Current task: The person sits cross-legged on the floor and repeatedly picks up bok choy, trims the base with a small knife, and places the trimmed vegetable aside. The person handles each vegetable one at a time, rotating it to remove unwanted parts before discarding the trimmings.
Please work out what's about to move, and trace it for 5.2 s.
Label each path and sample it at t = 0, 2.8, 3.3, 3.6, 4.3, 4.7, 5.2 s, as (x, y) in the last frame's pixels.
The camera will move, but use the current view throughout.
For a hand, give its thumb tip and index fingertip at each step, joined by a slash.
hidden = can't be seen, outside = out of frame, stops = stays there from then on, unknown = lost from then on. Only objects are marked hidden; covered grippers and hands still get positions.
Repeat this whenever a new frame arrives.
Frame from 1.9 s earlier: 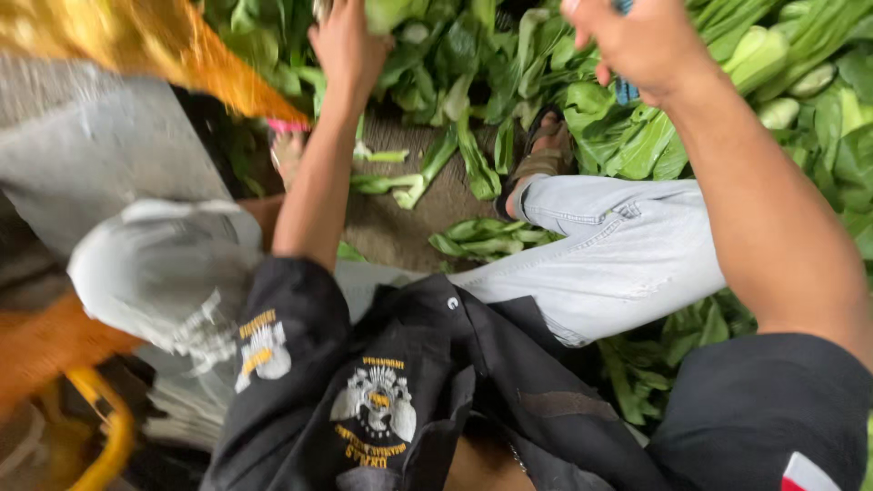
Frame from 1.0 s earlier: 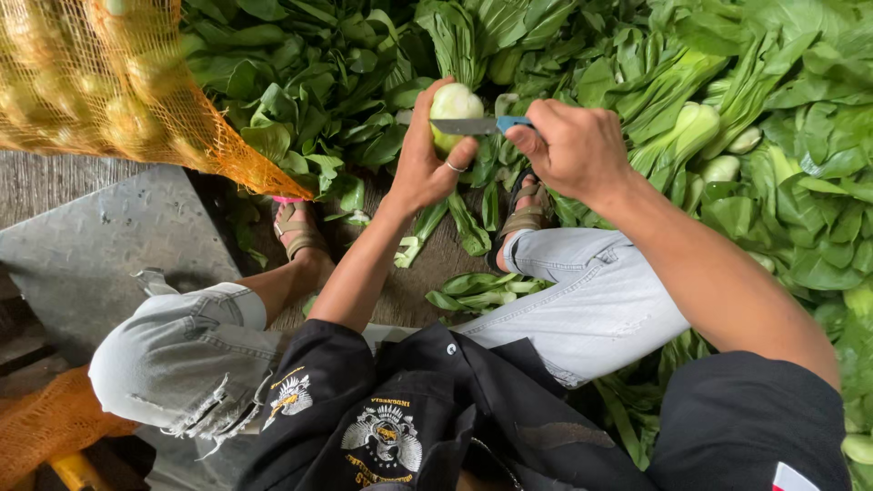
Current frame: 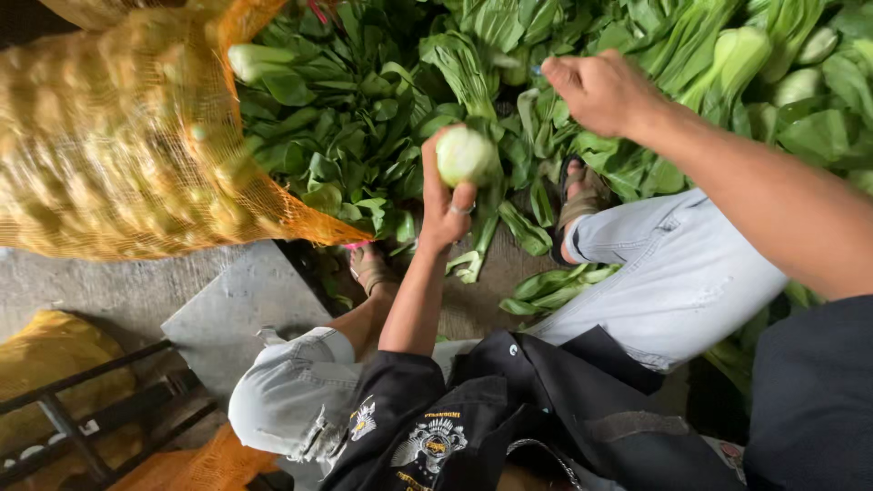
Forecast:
small knife with blue handle: (537, 71) (793, 37) (711, 67) (663, 85) (578, 117) (566, 130) (572, 143)
large bok choy head: hidden hidden (528, 164) (553, 137) (532, 129) (548, 114) (553, 115)
left hand: (470, 184)/(455, 131) (529, 150)/(538, 118) (535, 227)/(531, 224) (572, 152)/(528, 100) (568, 149)/(506, 97) (590, 143)/(515, 94) (575, 138)/(524, 94)
right hand: (537, 74)/(564, 89) outside unknown

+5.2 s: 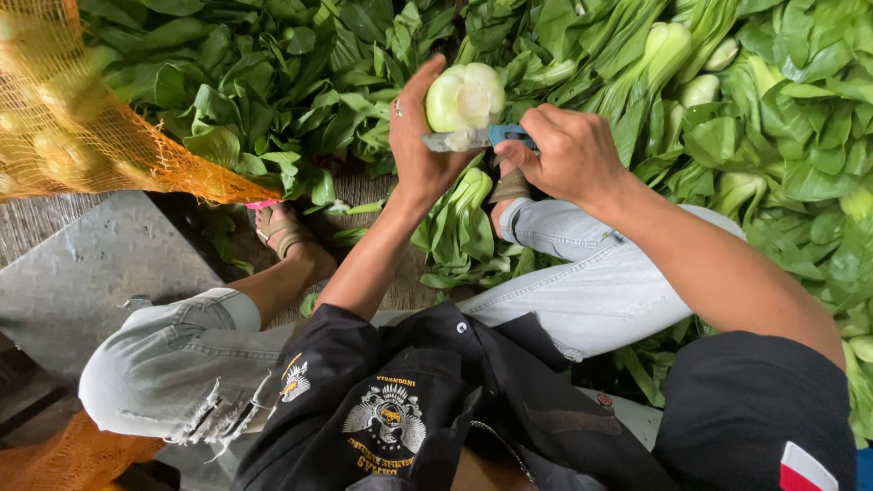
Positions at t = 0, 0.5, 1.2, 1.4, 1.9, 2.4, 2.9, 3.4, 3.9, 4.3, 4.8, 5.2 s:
small knife with blue handle: (480, 138) (478, 139) (510, 102) (573, 21) (526, 98) (498, 123) (609, 3) (474, 121) (499, 61) (478, 126) (470, 158) (479, 140)
large bok choy head: (464, 101) (469, 103) (453, 129) (460, 126) (464, 102) (462, 103) (418, 93) (438, 105) (435, 133) (437, 116) (450, 124) (466, 133)
left hand: (484, 131)/(434, 74) (488, 147)/(438, 80) (492, 161)/(437, 99) (493, 168)/(443, 97) (484, 151)/(441, 67) (467, 154)/(432, 63) (436, 143)/(395, 45) (459, 151)/(410, 67) (459, 177)/(437, 101) (464, 161)/(416, 84) (473, 172)/(434, 86) (484, 176)/(440, 93)
right hand: (491, 154)/(539, 139) (494, 153)/(544, 140) (524, 117)/(564, 119) (589, 41)/(598, 76) (495, 155)/(513, 104) (481, 144)/(499, 88) (579, 38)/outside (483, 138)/(530, 117) (508, 84)/(556, 80) (498, 132)/(532, 130) (483, 169)/(528, 151) (556, 81)/(564, 109)

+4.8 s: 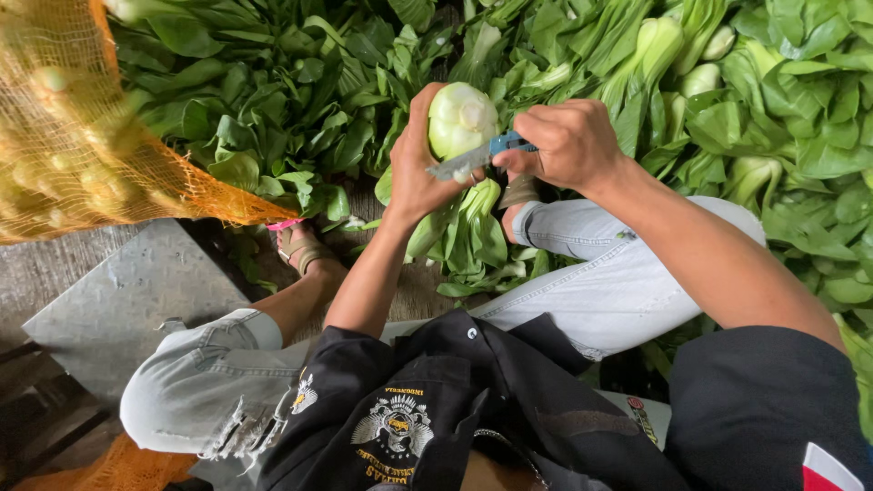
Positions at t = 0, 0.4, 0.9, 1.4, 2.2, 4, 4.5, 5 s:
small knife with blue handle: (483, 153) (490, 134) (499, 110) (503, 137) (516, 130) (624, 39) (605, 70) (540, 62)
large bok choy head: (461, 123) (476, 131) (501, 156) (486, 142) (481, 131) hidden hidden hidden
bok choy head: (136, 8) (136, 8) (136, 8) (136, 8) (136, 8) hidden hidden (337, 76)
left hand: (487, 166)/(442, 85) (498, 169)/(448, 92) (516, 189)/(471, 114) (499, 188)/(462, 109) (496, 173)/(460, 84) unknown
right hand: (496, 161)/(539, 141) (561, 71)/(572, 98) (518, 128)/(559, 125) (520, 134)/(575, 126) (467, 184)/(489, 90) (595, 76)/(600, 43) (592, 106)/(599, 75) (527, 77)/(531, 78)

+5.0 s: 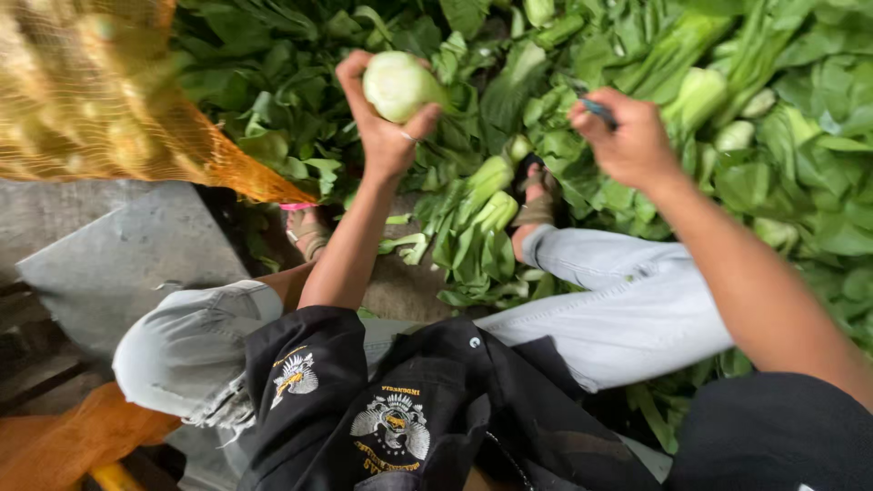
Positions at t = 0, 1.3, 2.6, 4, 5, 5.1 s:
small knife with blue handle: (592, 106) (537, 105) (539, 160) (571, 119) (615, 212) (608, 228)
bok choy head: (400, 86) (508, 185) (458, 126) (506, 149) (570, 165) (580, 168)
left hand: (438, 107)/(373, 48) (520, 210)/(511, 147) (462, 151)/(449, 94) (500, 161)/(506, 123) (436, 134)/(418, 125) (460, 164)/(445, 159)
right hand: (578, 119)/(579, 118) (561, 122)/(593, 132) (511, 193)/(513, 163) (543, 153)/(542, 137) (623, 143)/(629, 163) (621, 159)/(606, 169)

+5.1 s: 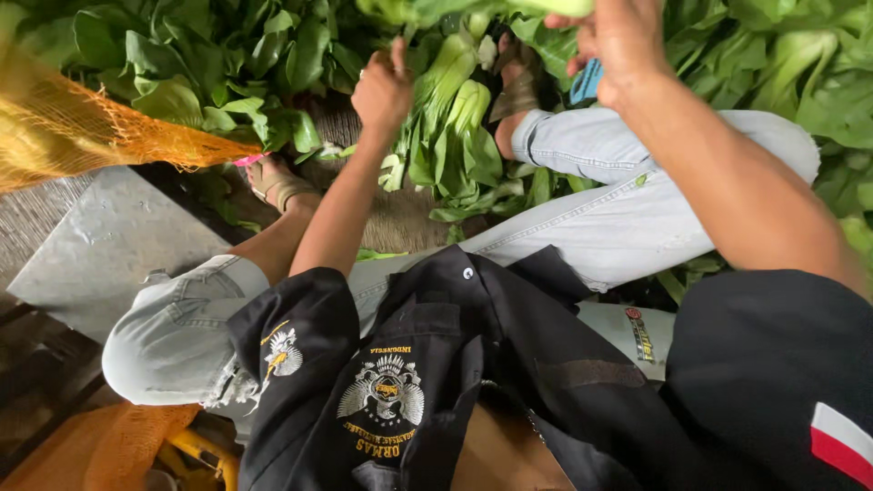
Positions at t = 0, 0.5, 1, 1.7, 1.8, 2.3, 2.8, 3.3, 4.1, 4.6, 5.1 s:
small knife with blue handle: (587, 82) hidden hidden (502, 50) (497, 52) outside (514, 25) (478, 22) outside outside outside
bok choy head: (447, 68) (461, 58) (461, 53) (480, 30) (476, 33) (445, 60) (461, 43) (375, 19) (411, 51) outside hidden
left hand: (403, 48)/(386, 45) (476, 78)/(447, 41) (477, 85)/(452, 21) (511, 65)/outside (505, 67)/outside (474, 103)/(452, 16) (471, 93)/(455, 8) (413, 73)/outside (428, 106)/(419, 20) (431, 40)/outside (383, 7)/(388, 22)

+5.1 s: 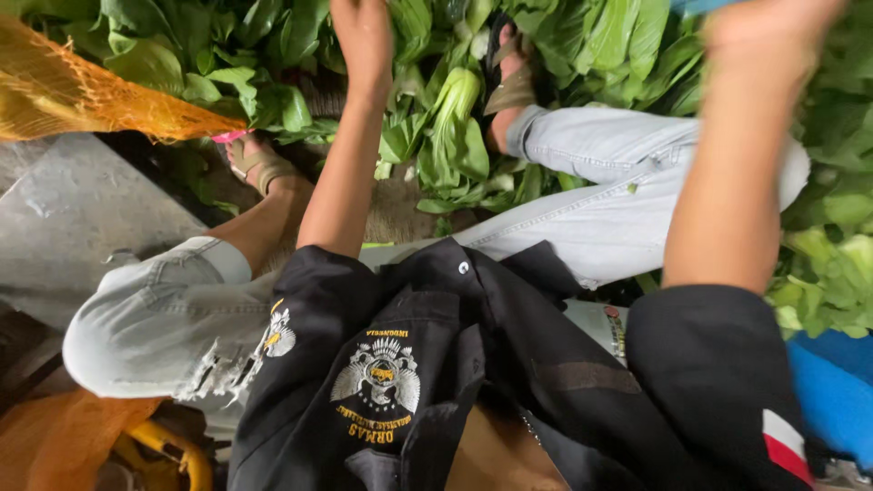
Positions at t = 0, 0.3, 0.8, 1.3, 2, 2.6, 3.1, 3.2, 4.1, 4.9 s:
small knife with blue handle: (696, 5) outside outside outside outside outside (488, 18) (488, 23) (492, 61) hidden
bok choy head: (454, 104) (462, 92) outside outside outside outside outside outside (455, 49) hidden
left hand: outside (481, 111)/(435, 72) (470, 59)/outside (486, 16)/outside (447, 22)/outside (458, 31)/outside (470, 51)/outside (472, 56)/outside (448, 108)/(465, 34) outside
right hand: outside outside/(766, 9) (565, 0)/outside (488, 15)/outside outside (488, 25)/outside (500, 26)/(550, 14) (500, 32)/(556, 20) (527, 18)/(555, 31) outside

